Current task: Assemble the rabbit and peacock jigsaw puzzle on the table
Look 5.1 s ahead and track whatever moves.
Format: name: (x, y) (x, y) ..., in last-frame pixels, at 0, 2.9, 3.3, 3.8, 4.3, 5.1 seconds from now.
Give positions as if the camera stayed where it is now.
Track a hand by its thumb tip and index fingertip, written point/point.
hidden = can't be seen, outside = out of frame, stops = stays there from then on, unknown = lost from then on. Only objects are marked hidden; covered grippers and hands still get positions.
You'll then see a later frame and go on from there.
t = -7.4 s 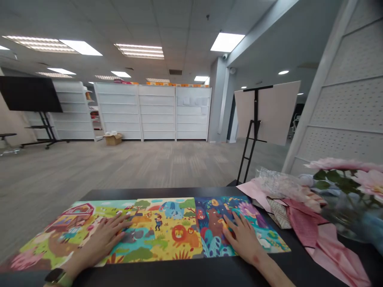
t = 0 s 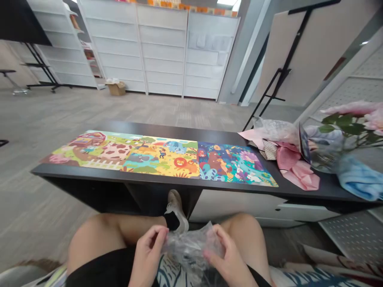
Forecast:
clear plastic bag: (190, 250) hidden hidden (161, 146) stops
left hand: (167, 230)/(169, 236) (198, 208)/(187, 203) unknown

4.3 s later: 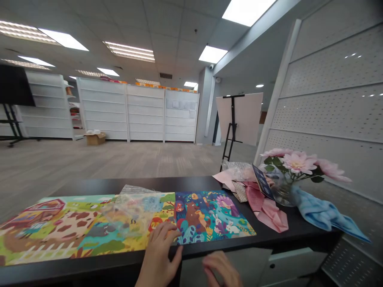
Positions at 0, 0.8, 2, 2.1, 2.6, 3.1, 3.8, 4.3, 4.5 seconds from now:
stack of yellow-backed puzzle pieces: hidden (198, 239) (188, 233) (190, 235) (188, 240) (188, 234) (186, 251) (193, 235) (195, 235)
left hand: (174, 245)/(179, 237) (191, 239)/(196, 242) (179, 232)/(189, 225) (181, 238)/(192, 229) (189, 246)/(194, 236) (186, 243)/(190, 234) (193, 266)/(194, 252) (187, 234)/(193, 232) (188, 231)/(194, 225)
right hand: (206, 262)/(198, 256) (206, 252)/(202, 247) (203, 241)/(198, 239) (204, 244)/(199, 243) (209, 215)/(206, 214) (197, 239)/(191, 229) (201, 244)/(189, 226) (202, 238)/(194, 228) (217, 253)/(208, 238)

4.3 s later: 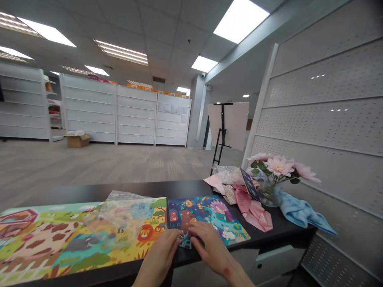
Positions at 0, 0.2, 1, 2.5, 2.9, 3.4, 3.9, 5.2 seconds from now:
stack of yellow-backed puzzle pieces: (185, 240) (187, 240) (194, 239) (179, 203) (182, 207) (180, 209) (178, 207) (176, 207)
left hand: (179, 240)/(185, 237) (180, 236)/(186, 230) (191, 255)/(197, 250) (173, 193)/(173, 193) (177, 197)/(178, 196) (179, 200)/(180, 198) (174, 196)/(176, 195) (182, 206)/(180, 203)
right hand: (194, 243)/(187, 233) (209, 257)/(200, 242) (203, 247)/(199, 242) (202, 202)/(199, 207) (191, 202)/(188, 210) (190, 210)/(183, 203) (184, 210)/(183, 209) (182, 211)/(185, 201)

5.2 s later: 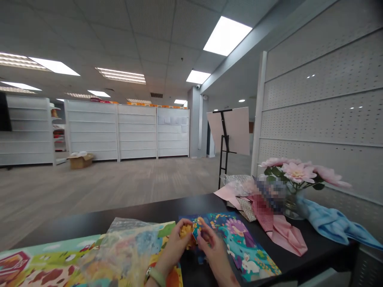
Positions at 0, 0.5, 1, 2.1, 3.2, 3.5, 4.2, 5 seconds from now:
stack of yellow-backed puzzle pieces: (187, 233) (193, 239) (183, 227) (193, 245) (188, 237) stops
handful of yellow-backed puzzle pieces: hidden hidden hidden hidden (247, 240) (241, 232) (259, 276) (261, 263)
left hand: (195, 232)/(192, 227) (194, 232)/(195, 228) (186, 222)/(183, 215) (194, 231)/(195, 231) (195, 234)/(192, 227) stops
right hand: (195, 238)/(197, 223) (199, 232)/(201, 236) outside (200, 241)/(199, 251) (248, 231)/(244, 236) (241, 225)/(240, 230) outside/(260, 277) (265, 262)/(266, 270)

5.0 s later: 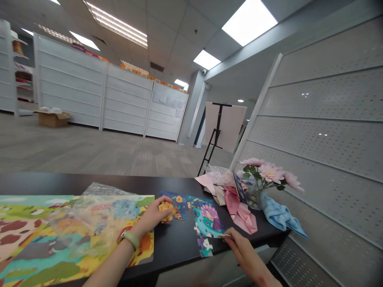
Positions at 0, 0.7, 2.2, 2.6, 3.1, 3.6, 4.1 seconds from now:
handful of yellow-backed puzzle pieces: (223, 236) (208, 241) (204, 214) (202, 212) (204, 210) (210, 210) (209, 211)
left hand: (174, 209)/(172, 204) (175, 209)/(172, 204) (179, 257)/(189, 255) (188, 274)/(188, 249) (178, 252)/(190, 238) (179, 248)/(187, 236) (183, 247)/(180, 234)
right hand: (226, 235)/(225, 241) (214, 248)/(202, 235) (204, 209)/(200, 208) (200, 211)/(197, 208) (204, 207)/(203, 207) (213, 202)/(211, 203) (211, 204)/(209, 203)

